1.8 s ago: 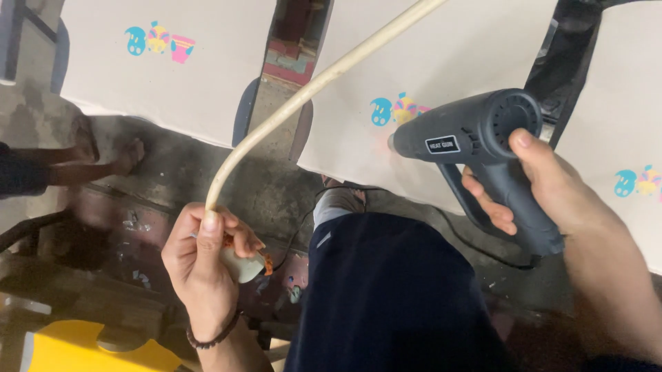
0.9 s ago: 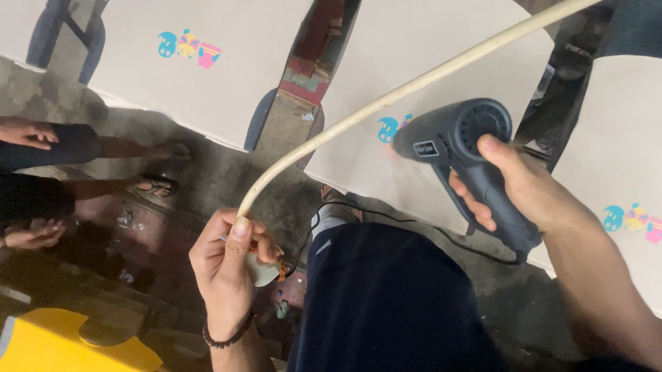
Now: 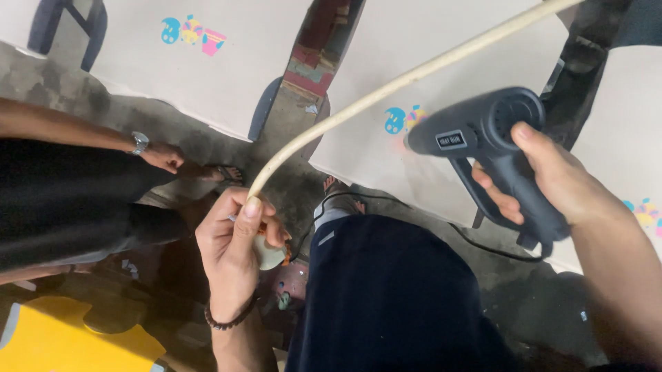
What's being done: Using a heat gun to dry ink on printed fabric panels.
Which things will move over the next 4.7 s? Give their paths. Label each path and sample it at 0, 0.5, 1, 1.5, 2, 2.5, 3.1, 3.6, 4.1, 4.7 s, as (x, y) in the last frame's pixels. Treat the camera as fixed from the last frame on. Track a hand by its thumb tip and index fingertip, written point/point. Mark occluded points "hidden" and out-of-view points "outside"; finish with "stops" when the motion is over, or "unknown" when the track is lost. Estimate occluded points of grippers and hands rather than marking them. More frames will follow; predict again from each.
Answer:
dark gray heat gun: (489, 136) (497, 134) (499, 107) (495, 114) (461, 123) (478, 126) (496, 184) (315, 89) (147, 1) outside
white extension socket with cream cable and orange tie: (268, 252) (258, 252) (243, 229) (224, 197) (200, 154) (196, 107) (224, 97) (49, 141) outside outside
black power cord with plug: (309, 227) (303, 222) (286, 218) (281, 187) (253, 138) (247, 95) (265, 103) (133, 140) outside outside
left hand: (255, 202)/(270, 216) (246, 204)/(263, 218) (226, 167)/(245, 186) (208, 133)/(228, 156) (194, 94)/(214, 124) (202, 58)/(217, 88) (241, 47)/(244, 79) (39, 76)/(69, 102) outside outside
right hand: (511, 125)/(483, 187) (514, 129)/(488, 166) (506, 95)/(484, 118) (510, 104)/(485, 157) (489, 114)/(454, 170) (479, 129)/(466, 160) (526, 205)/(493, 167) unknown

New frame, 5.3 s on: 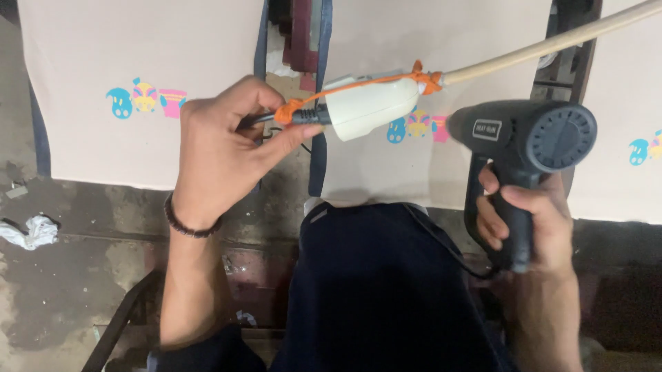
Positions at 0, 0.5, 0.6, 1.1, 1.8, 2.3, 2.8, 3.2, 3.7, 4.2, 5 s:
dark gray heat gun: (519, 147) (526, 129) (526, 154) (543, 115) (530, 145) (535, 138) (527, 122) (509, 139) (505, 160) (490, 161) (555, 135)
white extension socket with cream cable and orange tie: (370, 105) (378, 68) (373, 82) (382, 39) (378, 35) (383, 31) (389, 28) (377, 36) (392, 34) (408, 31) (413, 65)
black power cord with plug: (295, 116) (291, 91) (286, 98) (293, 66) (288, 53) (295, 51) (300, 52) (289, 52) (300, 55) (311, 55) (311, 95)
left hand: (316, 127)/(278, 118) (274, 97)/(256, 115) (269, 101)/(251, 120) (277, 77)/(250, 105) (268, 57)/(244, 88) (274, 50)/(246, 85) (278, 58)/(253, 89) (267, 54)/(244, 81) (292, 65)/(258, 86) (278, 72)/(232, 122) (251, 124)/(206, 180)
right hand: (503, 192)/(511, 146) (515, 187)/(493, 139) (525, 199)/(502, 167) (528, 173)/(511, 142) (533, 189)/(514, 152) (529, 179)/(510, 147) (511, 169)/(508, 132) (506, 186)/(490, 149) (513, 202)/(493, 185) (503, 200)/(479, 181) (545, 187)/(532, 139)

